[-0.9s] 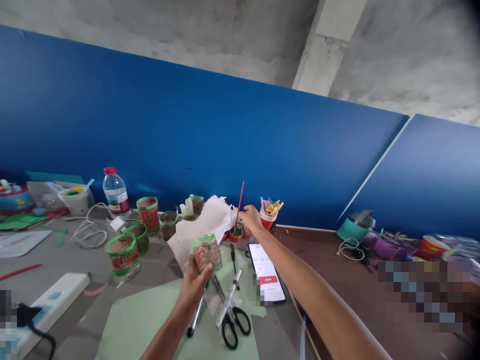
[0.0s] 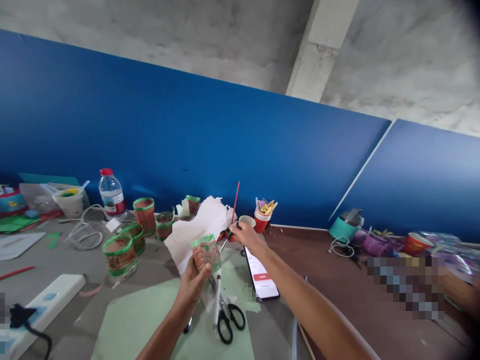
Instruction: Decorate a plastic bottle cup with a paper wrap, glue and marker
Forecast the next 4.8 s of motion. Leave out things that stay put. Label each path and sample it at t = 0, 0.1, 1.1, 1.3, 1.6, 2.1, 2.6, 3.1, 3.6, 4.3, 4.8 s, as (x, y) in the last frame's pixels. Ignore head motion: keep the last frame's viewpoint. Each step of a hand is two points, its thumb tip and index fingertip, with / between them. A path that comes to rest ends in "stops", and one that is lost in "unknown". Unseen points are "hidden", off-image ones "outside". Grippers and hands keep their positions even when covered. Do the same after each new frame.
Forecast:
plastic bottle cup with brown and green paper wrap: (206, 254) (207, 254) (237, 292) (232, 284) (219, 264) (224, 264) (209, 257) (204, 253) (195, 246) (162, 238) (214, 257)
black and clear pen: (226, 241) (228, 241) (241, 255) (243, 257) (234, 259) (229, 267) (224, 276) (221, 285) (213, 298) (210, 295) (267, 265)
left hand: (208, 262)/(205, 250) (206, 262)/(207, 250) (224, 302)/(238, 279) (219, 297)/(231, 271) (211, 275)/(218, 261) (217, 271)/(227, 263) (197, 259)/(214, 254) (190, 257)/(212, 254) (182, 250)/(200, 251) (152, 243)/(175, 244) (211, 268)/(211, 260)

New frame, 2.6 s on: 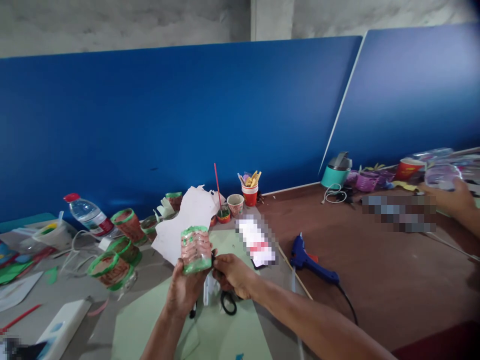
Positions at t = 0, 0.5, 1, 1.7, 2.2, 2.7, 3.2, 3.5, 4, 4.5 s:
plastic bottle cup with brown and green paper wrap: (196, 249) (189, 247) (171, 245) (134, 249) (199, 248) (213, 252) (215, 254) stops
black and clear pen: (214, 262) (212, 271) (207, 284) (208, 280) (246, 241) (254, 249) (251, 270) (244, 278) (244, 284) (245, 279)
left hand: (182, 256)/(200, 244) (174, 256)/(199, 245) (156, 255)/(180, 248) (123, 258)/(152, 250) (195, 260)/(198, 251) (209, 263)/(212, 246) (213, 265)/(216, 245) (211, 265)/(215, 246) (217, 268)/(215, 247) (219, 267)/(216, 249)
right hand: (208, 261)/(218, 268) (210, 260)/(213, 269) (204, 281)/(205, 289) (211, 284)/(210, 285) (242, 223)/(236, 213) (250, 253)/(246, 232) (246, 268)/(233, 258) (237, 273)/(229, 257) (235, 279)/(224, 268) (234, 272)/(225, 269)

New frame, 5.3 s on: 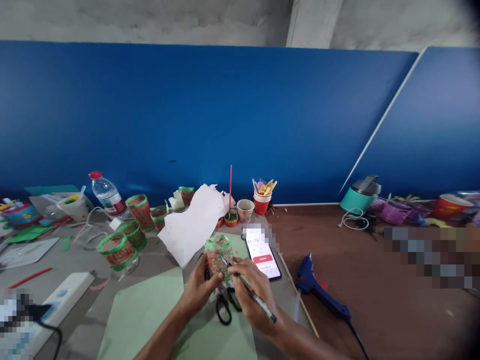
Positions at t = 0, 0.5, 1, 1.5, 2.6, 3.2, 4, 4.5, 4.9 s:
black and clear pen: (248, 289) (250, 288) (249, 287) (249, 289) (250, 287) (250, 285) (255, 281) stops
right hand: (237, 277)/(228, 275) (238, 276)/(229, 274) (238, 276)/(230, 272) (237, 277)/(229, 273) (238, 276)/(229, 272) (239, 273)/(230, 271) (243, 268)/(235, 265) stops

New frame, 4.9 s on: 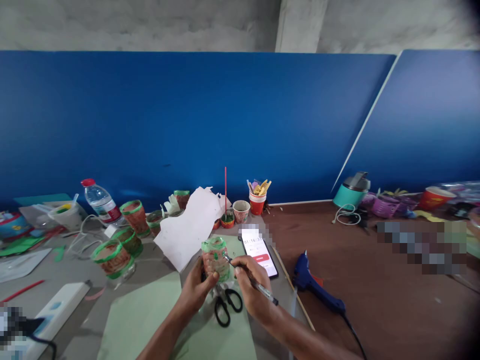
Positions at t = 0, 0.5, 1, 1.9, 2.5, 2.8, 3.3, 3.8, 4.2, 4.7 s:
right hand: (239, 269)/(231, 266) (241, 266)/(234, 265) (242, 267)/(236, 264) (239, 268)/(232, 267) (243, 265)/(237, 264) (242, 264)/(239, 254) (238, 274)/(231, 267) (242, 266)/(237, 256) stops

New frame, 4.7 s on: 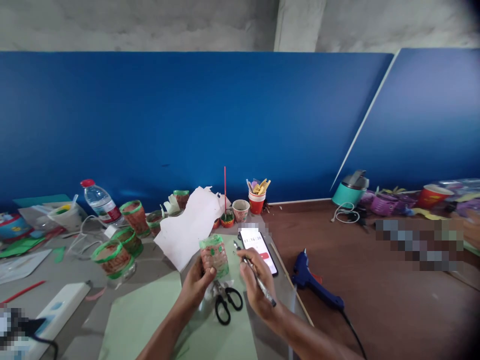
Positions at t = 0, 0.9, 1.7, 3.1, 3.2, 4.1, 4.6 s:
right hand: (242, 264)/(236, 258) (238, 268)/(229, 267) (238, 266)/(228, 265) (238, 267)/(228, 265) (238, 267)/(228, 265) (239, 264)/(229, 264) (241, 267)/(233, 263)

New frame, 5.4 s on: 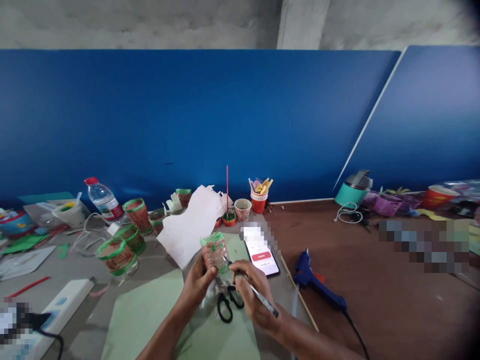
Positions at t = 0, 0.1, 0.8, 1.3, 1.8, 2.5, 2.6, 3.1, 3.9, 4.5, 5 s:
plastic bottle cup with brown and green paper wrap: (215, 254) (215, 254) (217, 254) (194, 243) (189, 242) (190, 243) (190, 243) (200, 247) (214, 259) (215, 259) (181, 238)
black and clear pen: (251, 286) (251, 286) (249, 287) (236, 270) (231, 306) (226, 302) (226, 302) (227, 306) (237, 321) (236, 321) (230, 255)
left hand: (215, 265)/(218, 250) (215, 265)/(218, 250) (217, 265)/(219, 251) (197, 253)/(196, 247) (187, 249)/(195, 247) (182, 245)/(195, 250) (182, 246)/(195, 251) (193, 249)/(206, 258) (203, 263)/(218, 256) (202, 264)/(220, 255) (175, 246)/(187, 234)
right hand: (238, 276)/(230, 271) (239, 276)/(230, 270) (239, 279)/(229, 273) (236, 276)/(228, 251) (224, 311)/(212, 294) (221, 306)/(212, 293) (221, 306)/(212, 293) (220, 304)/(210, 294) (224, 305)/(216, 300) (222, 300)/(215, 298) (240, 270)/(229, 247)

